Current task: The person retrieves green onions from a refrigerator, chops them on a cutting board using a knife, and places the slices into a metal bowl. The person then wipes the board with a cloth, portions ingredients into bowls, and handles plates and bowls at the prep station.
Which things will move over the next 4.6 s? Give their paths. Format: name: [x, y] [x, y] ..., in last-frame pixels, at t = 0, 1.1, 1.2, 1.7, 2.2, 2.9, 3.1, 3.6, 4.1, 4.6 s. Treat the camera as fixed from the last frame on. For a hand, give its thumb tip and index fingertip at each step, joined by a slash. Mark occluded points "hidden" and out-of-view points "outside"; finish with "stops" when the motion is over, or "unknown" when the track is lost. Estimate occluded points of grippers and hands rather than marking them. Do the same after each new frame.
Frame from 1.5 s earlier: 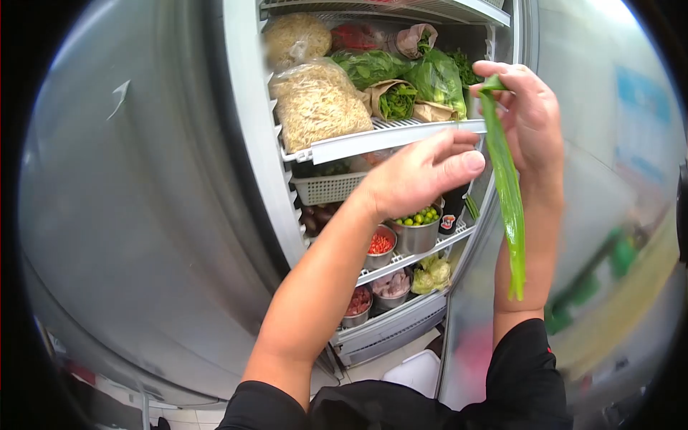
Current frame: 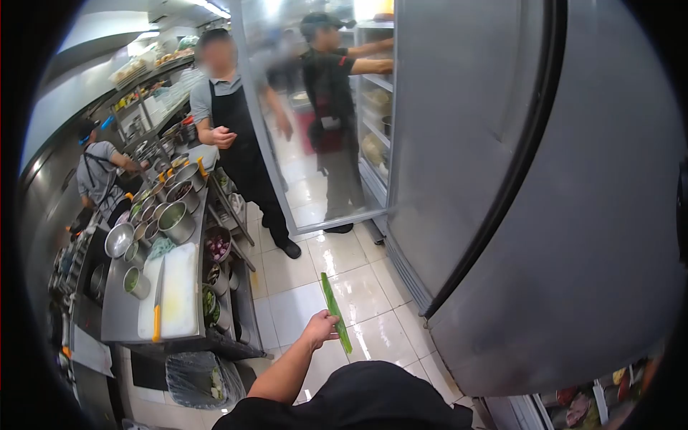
green onion leaf: [335, 312] [153, 299] [142, 283] [163, 281] [162, 290] [162, 291] [162, 292] [162, 297] [162, 299] [160, 302]
yellow-handled knife: [159, 301] [159, 301] [159, 301] [156, 297] [146, 321] [151, 320] [157, 318] [158, 314] [158, 311] [159, 308]
left hand: [338, 318]/[338, 316] [164, 329]/[165, 329] [157, 321]/[153, 318] [156, 318]/[153, 312] [140, 344]/[139, 344] [143, 341]/[142, 343] [150, 339]/[150, 341] [151, 335]/[150, 337] [150, 332]/[150, 334] [151, 328]/[150, 330]

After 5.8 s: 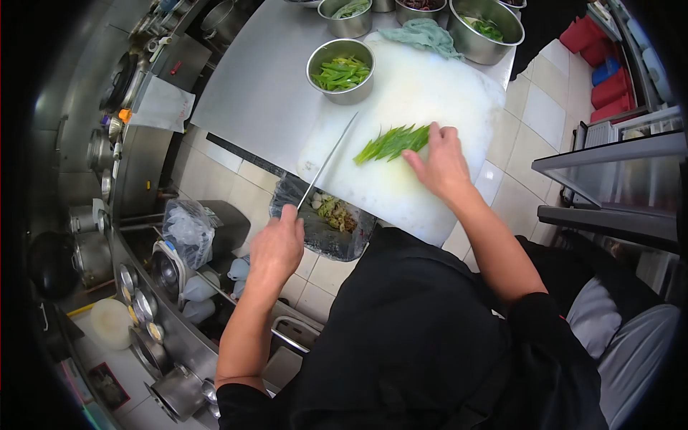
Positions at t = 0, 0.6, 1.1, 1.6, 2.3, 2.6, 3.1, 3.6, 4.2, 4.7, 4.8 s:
green onion leaf: [396, 142] [396, 112] [326, 73] [336, 72] hidden hidden hidden hidden hidden hidden hidden
yellow-handled knife: [320, 172] [363, 207] [321, 239] [339, 210] [343, 217] [343, 216] [346, 217] [344, 221] [387, 142] hidden hidden
left hand: [306, 221]/[297, 219] [360, 232]/[362, 229] [321, 279]/[318, 279] [329, 262]/[322, 238] [334, 269]/[327, 244] [334, 270]/[326, 245] [337, 273]/[327, 246] [338, 275]/[328, 249] [371, 192]/[364, 167] [495, 306]/[515, 285] [500, 346]/[522, 331]
right hand: [408, 154]/[434, 125] [397, 129]/[398, 107] [335, 73]/[328, 62] [349, 51]/[353, 46] [312, 48]/[320, 46] [324, 49]/[326, 41] [311, 66]/[308, 64] [285, 76]/[281, 74] [475, 254]/[479, 243] [498, 370]/[509, 361] [495, 393]/[509, 386]

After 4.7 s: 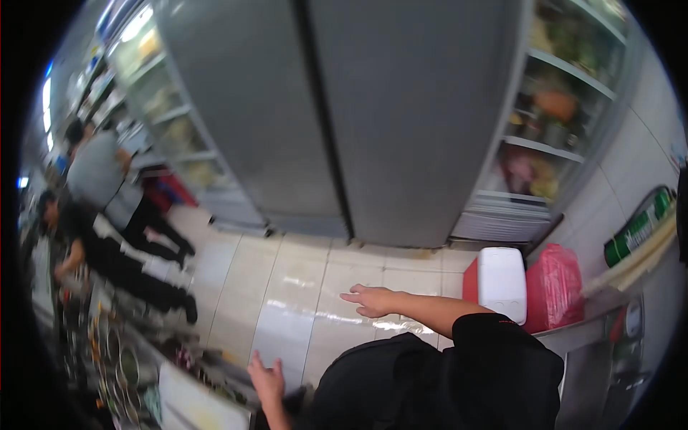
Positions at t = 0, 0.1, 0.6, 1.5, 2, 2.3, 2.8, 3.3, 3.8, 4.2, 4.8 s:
glass refrigerator door: [554, 107] [554, 107] [554, 107] [552, 82] [560, 98] [608, 176] [630, 177] [614, 84] stops
left hand: [276, 364]/[252, 354] [322, 331]/[301, 316] [506, 179]/[504, 167] [515, 94]/[498, 76] [526, 136]/[522, 119] [495, 154]/[498, 148] [510, 156]/[511, 144] [526, 138]/[513, 120] [521, 135]/[509, 119] [520, 134]/[510, 122] [524, 134]/[516, 122]
right hand: [357, 310]/[347, 299] [393, 286]/[383, 271] [528, 155]/[530, 148] [533, 270]/[535, 273] [504, 252]/[511, 255] [515, 224]/[524, 232] [539, 198]/[550, 210] [569, 52]/[569, 49] [564, 51]/[562, 46] [562, 48]/[563, 49] [577, 49]/[577, 49]

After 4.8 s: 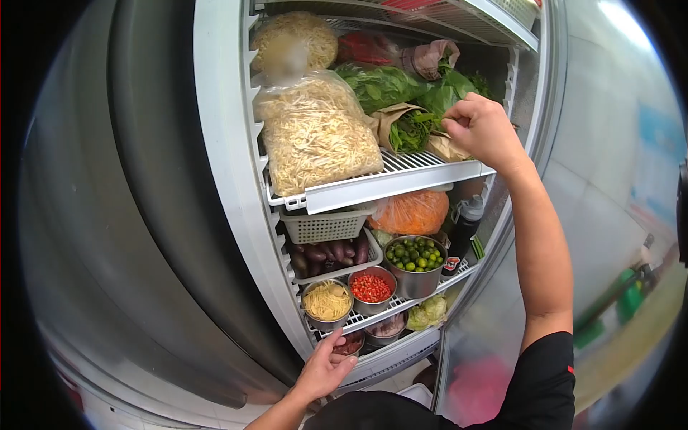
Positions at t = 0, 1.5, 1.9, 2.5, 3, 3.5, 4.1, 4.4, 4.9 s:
green onion stalk: hidden hidden hidden hidden hidden [487, 150] outside outside hidden
glass refrigerator door: [607, 247] [607, 247] [607, 247] [607, 247] [607, 247] [607, 247] [607, 247] [561, 420] hidden
left hand: [353, 359]/[335, 330] [349, 360]/[335, 332] [351, 359]/[335, 331] [347, 353]/[331, 330] [349, 357]/[336, 333] [360, 371]/[350, 344] outside/[440, 395] outside unknown
right hand: [450, 121]/[451, 118] [407, 149]/[411, 141] [408, 138]/[408, 129] [409, 140]/[416, 141] [438, 146]/[442, 146] [550, 133]/[534, 132] [512, 422]/[497, 412] unknown

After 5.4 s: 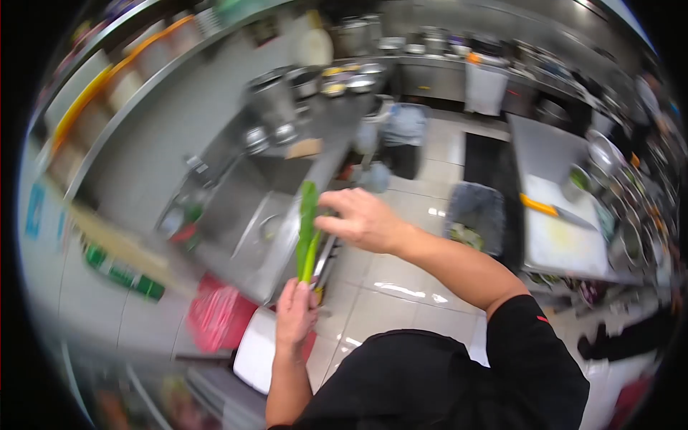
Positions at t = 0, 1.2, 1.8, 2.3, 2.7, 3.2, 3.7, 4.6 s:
yellow-handled knife: [557, 212] [557, 212] [557, 212] [566, 216] [564, 218] [539, 209] [538, 216] [540, 215]
green onion stalk: [308, 236] [437, 181] [528, 187] [574, 226] stops
left hand: [302, 283]/[313, 281] [430, 185]/[438, 193] [519, 192]/[522, 195] [563, 218]/[565, 213] [548, 211]/[555, 205] [521, 194]/[518, 191] [522, 201]/[518, 198] [526, 201]/[521, 200]
right hand: [334, 229]/[322, 223] [492, 193]/[498, 197] [525, 198]/[527, 186] [568, 241]/[571, 231] [565, 239]/[566, 232] [560, 227]/[561, 221] stops

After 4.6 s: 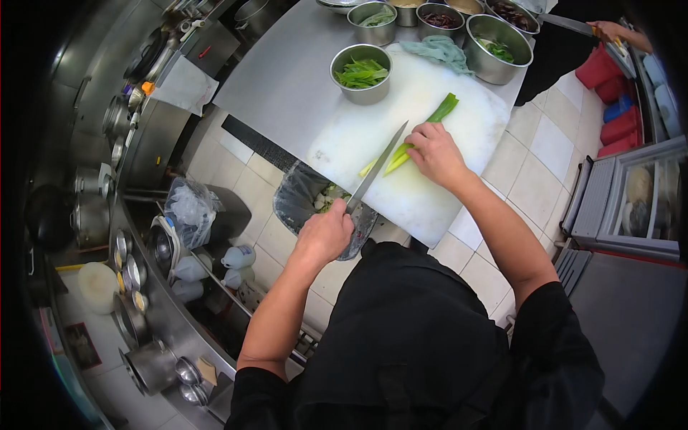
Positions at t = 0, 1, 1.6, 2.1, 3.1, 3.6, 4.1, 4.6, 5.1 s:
yellow-handled knife: [372, 174] [364, 179] [359, 183] [366, 172] [372, 159] [373, 157] [375, 156] [380, 156] [381, 146]
green onion stalk: [421, 131] [404, 126] [400, 140] [395, 140] [381, 148] [383, 146] [385, 148] [380, 146] [386, 144]
left hand: [346, 216]/[339, 215] [343, 222]/[333, 221] [336, 233]/[325, 232] [340, 213]/[332, 212] [345, 198]/[338, 195] [347, 194]/[339, 193] [350, 195]/[340, 195] [354, 191]/[346, 192] [358, 185]/[348, 186]
right hand: [410, 152]/[412, 145] [445, 165]/[411, 146] [390, 161]/[392, 152] [395, 151]/[396, 144] [404, 142]/[406, 136] [411, 140]/[412, 136] [411, 141]/[412, 138] [414, 140]/[415, 137] [422, 148]/[421, 142]

